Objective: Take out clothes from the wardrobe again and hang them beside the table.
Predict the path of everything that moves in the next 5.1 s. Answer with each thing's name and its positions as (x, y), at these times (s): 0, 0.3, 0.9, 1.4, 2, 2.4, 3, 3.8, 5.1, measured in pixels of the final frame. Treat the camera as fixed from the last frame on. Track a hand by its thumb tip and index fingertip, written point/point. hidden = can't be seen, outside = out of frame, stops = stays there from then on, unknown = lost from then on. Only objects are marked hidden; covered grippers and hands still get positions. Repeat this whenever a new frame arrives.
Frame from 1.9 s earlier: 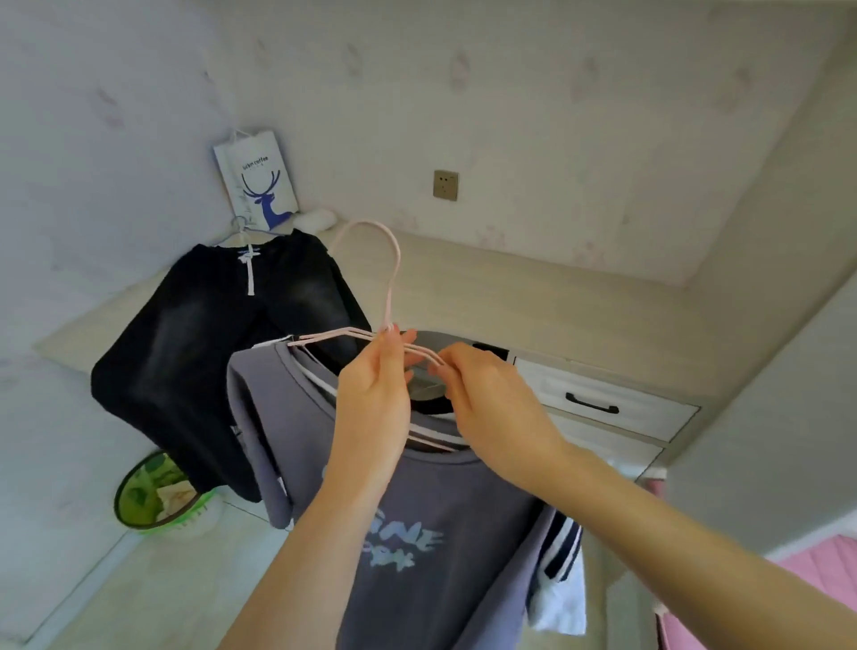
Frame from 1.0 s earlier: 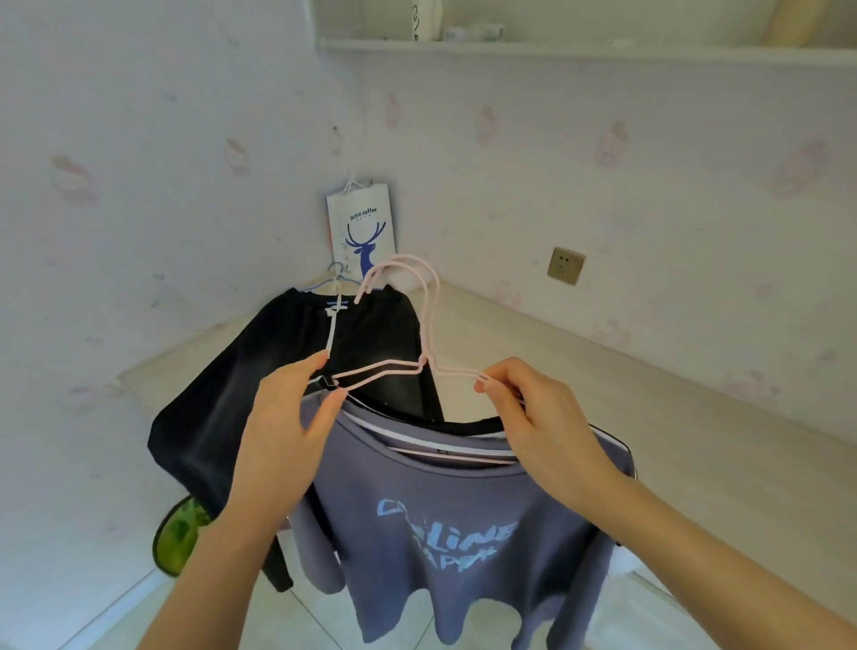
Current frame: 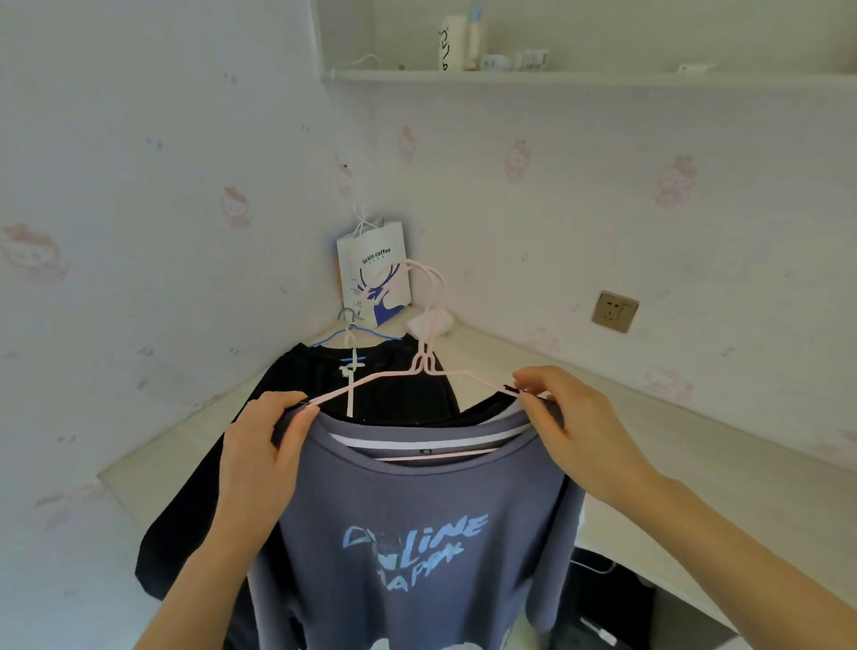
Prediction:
grey printed T-shirt bunched with striped shirt on pink hangers: (418, 550) (406, 531) (380, 454) (364, 428) (372, 460) (376, 483) (366, 472) (373, 488) (377, 481)
left hand: (307, 409)/(312, 400) (292, 380)/(295, 375) (252, 249)/(262, 246) (268, 244)/(274, 245) (296, 309)/(296, 316) (277, 355)/(278, 365) (273, 330)/(270, 337) (330, 362)/(324, 346) (350, 412)/(343, 402)
right hand: (524, 396)/(513, 375) (529, 384)/(515, 380) (492, 265)/(479, 273) (422, 259)/(419, 262) (407, 303)/(406, 312) (404, 321)/(403, 329) (394, 309)/(394, 317) (396, 326)/(396, 335) (404, 404)/(408, 387)

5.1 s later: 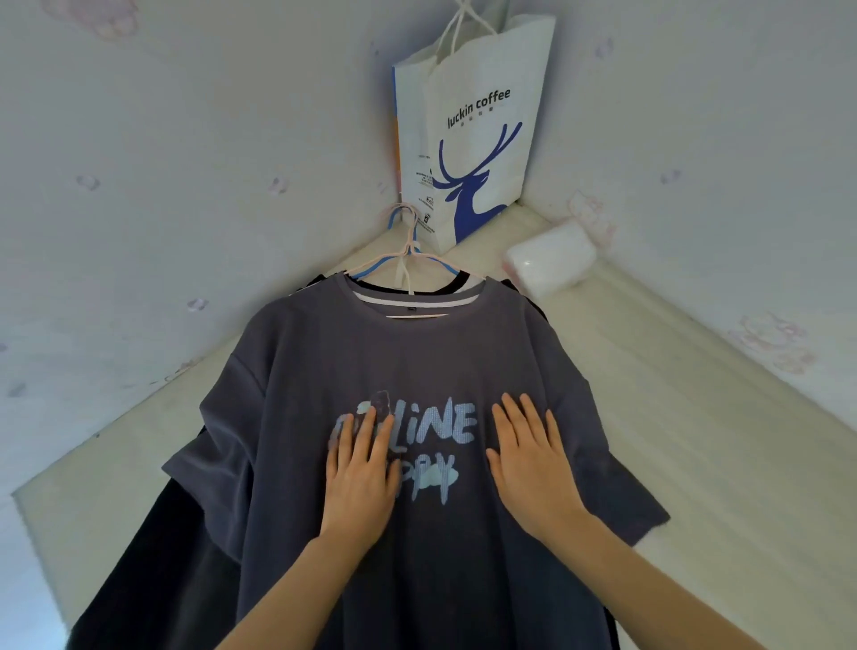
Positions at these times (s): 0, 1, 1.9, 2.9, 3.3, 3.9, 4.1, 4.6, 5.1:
left hand: (395, 458)/(385, 420) outside unknown
right hand: (491, 455)/(503, 415) outside unknown

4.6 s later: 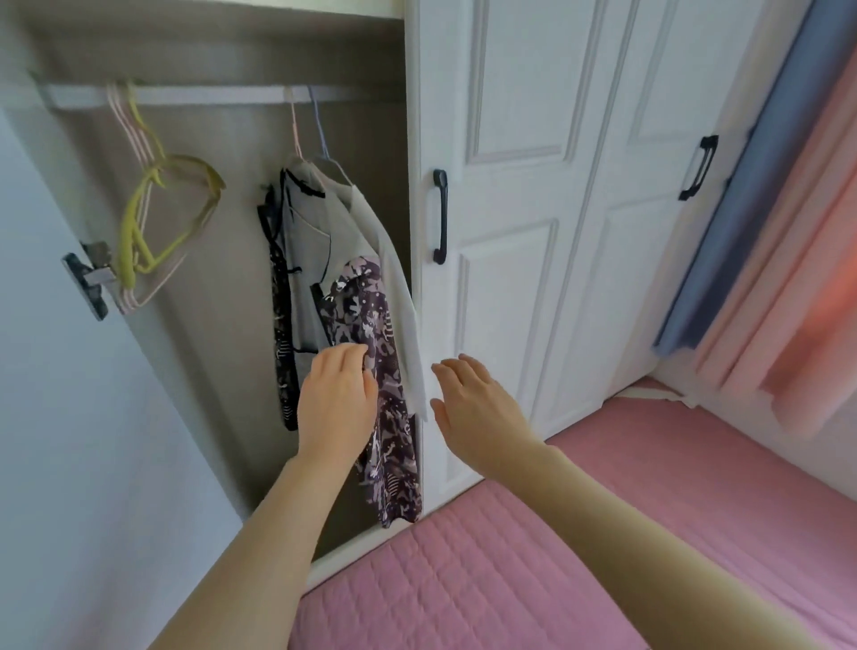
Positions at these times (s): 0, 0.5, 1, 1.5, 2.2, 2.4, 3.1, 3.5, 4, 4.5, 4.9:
camouflage jacket with grey lining on pink hanger: (345, 322) (345, 322) (336, 295) (314, 280) (298, 266) (304, 275) (322, 457) outside hidden hidden hidden
white shirt on blue hanger: (399, 295) (399, 295) (391, 316) (367, 307) (369, 295) (370, 306) (403, 440) (420, 589) outside hidden hidden
left hand: (365, 373)/(361, 350) (361, 254)/(360, 223) (342, 237)/(337, 236) (310, 194)/(298, 184) (290, 159)/(298, 152) (298, 178)/(305, 166) (318, 307)/(324, 295) (308, 412)/(315, 394) outside unknown
right hand: (441, 401)/(445, 378) (379, 247)/(373, 227) (369, 232)/(363, 209) (339, 197)/(343, 180) (335, 163)/(330, 155) (334, 174)/(329, 167) (357, 294)/(348, 287) (344, 388)/(336, 381) outside unknown

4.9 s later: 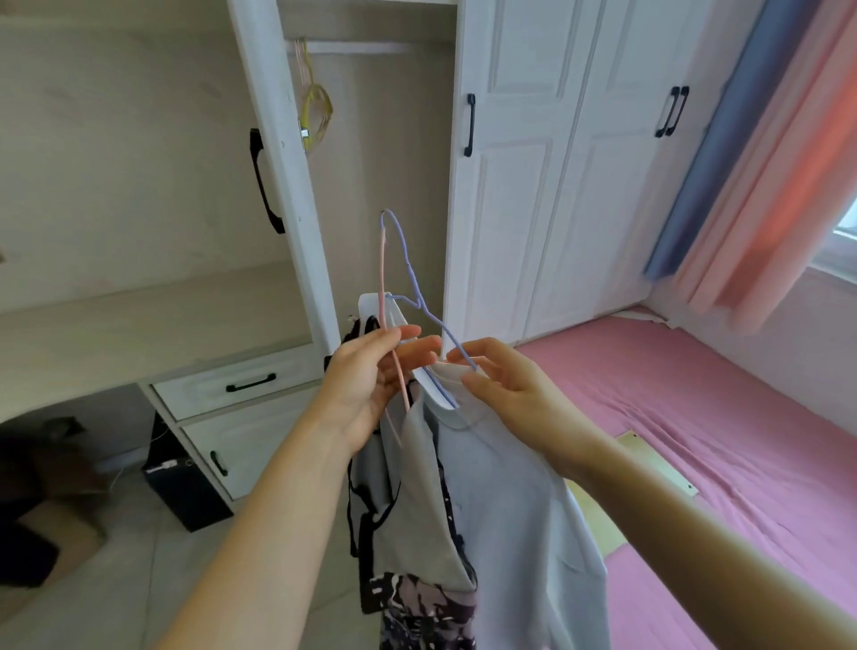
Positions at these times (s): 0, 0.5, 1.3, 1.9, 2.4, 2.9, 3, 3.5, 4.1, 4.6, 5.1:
camouflage jacket with grey lining on pink hanger: (418, 550) (428, 601) outside outside outside outside outside outside outside outside outside
white shirt on blue hanger: (522, 536) (511, 564) (349, 618) outside (96, 629) (59, 462) (48, 446) outside outside outside outside
left hand: (399, 331)/(422, 331) (313, 380)/(338, 364) (1, 486)/(28, 455) outside outside outside outside outside outside outside outside
right hand: (464, 372)/(447, 360) (409, 427)/(388, 415) (97, 533)/(56, 525) outside outside outside outside outside outside outside outside

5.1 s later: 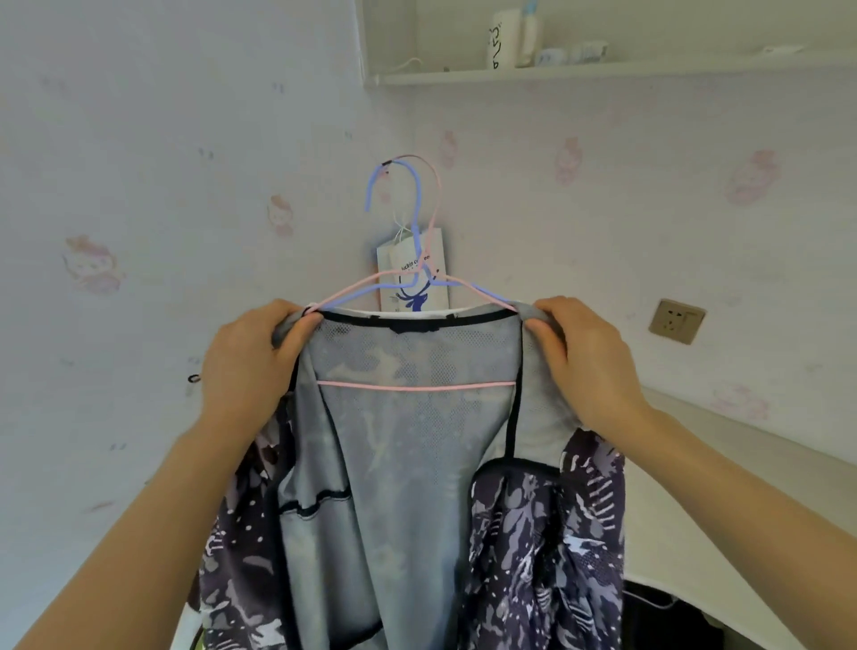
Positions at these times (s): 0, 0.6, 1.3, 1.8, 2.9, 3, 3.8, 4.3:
camouflage jacket with grey lining on pink hanger: (415, 509) (418, 440) (404, 435) (403, 447) (409, 452) (410, 455) (391, 494) (391, 494)
white shirt on blue hanger: (415, 314) (399, 332) (526, 410) (526, 417) hidden hidden (521, 412) (521, 412)
left hand: (314, 311)/(306, 326) (354, 321)/(344, 333) (345, 318)/(330, 333) (340, 344)/(336, 352) (367, 357)/(359, 353) (368, 360)/(359, 353) (378, 407)/(365, 391) (409, 463)/(403, 454)
right hand: (533, 318)/(532, 313) (467, 318)/(473, 326) (436, 314)/(441, 319) (426, 331)/(430, 334) (428, 338)/(434, 341) (428, 338)/(435, 340) (430, 392)/(434, 373) (442, 466)/(447, 440)

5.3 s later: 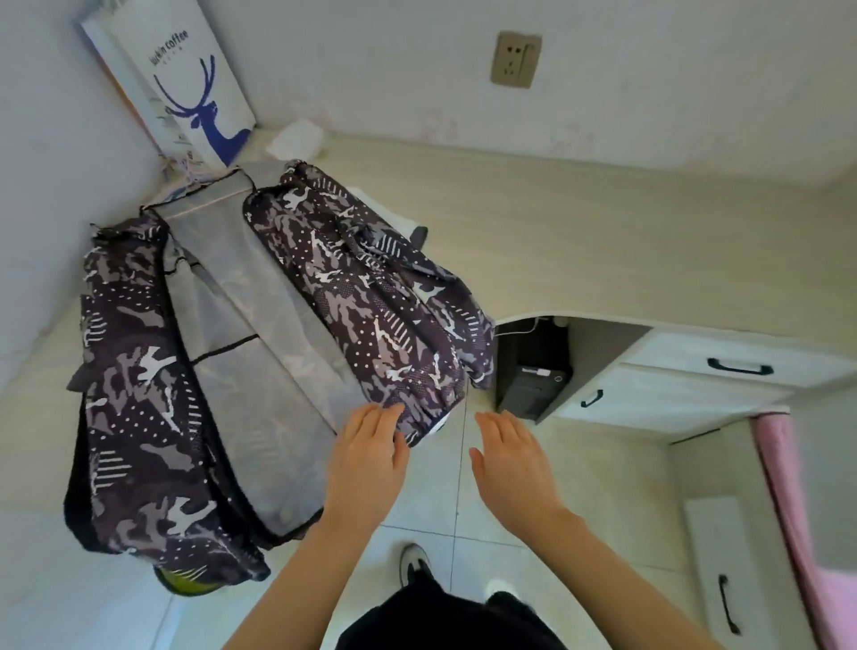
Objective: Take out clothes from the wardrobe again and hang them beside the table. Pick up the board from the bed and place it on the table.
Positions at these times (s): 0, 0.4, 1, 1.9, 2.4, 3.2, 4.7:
left hand: (399, 440)/(397, 412) (534, 500)/(540, 475) outside outside outside outside outside
right hand: (473, 461)/(482, 424) (624, 541)/(636, 503) outside outside outside outside outside

